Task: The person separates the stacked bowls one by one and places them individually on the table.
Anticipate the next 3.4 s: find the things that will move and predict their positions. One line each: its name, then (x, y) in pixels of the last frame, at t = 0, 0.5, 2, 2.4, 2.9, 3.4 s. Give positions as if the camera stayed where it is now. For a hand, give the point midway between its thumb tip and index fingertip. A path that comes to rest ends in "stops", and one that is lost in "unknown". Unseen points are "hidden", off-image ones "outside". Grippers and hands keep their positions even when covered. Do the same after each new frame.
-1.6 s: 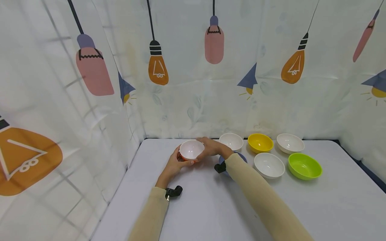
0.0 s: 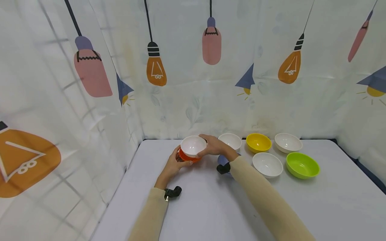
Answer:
small white bowl: (194, 146) (197, 145) (200, 161) (198, 163) stops
orange bowl: (189, 156) (189, 154) (194, 143) (195, 143) stops
left hand: (181, 153) (181, 153) (183, 145) stops
right hand: (190, 146) (193, 148) (198, 165) (196, 166) stops

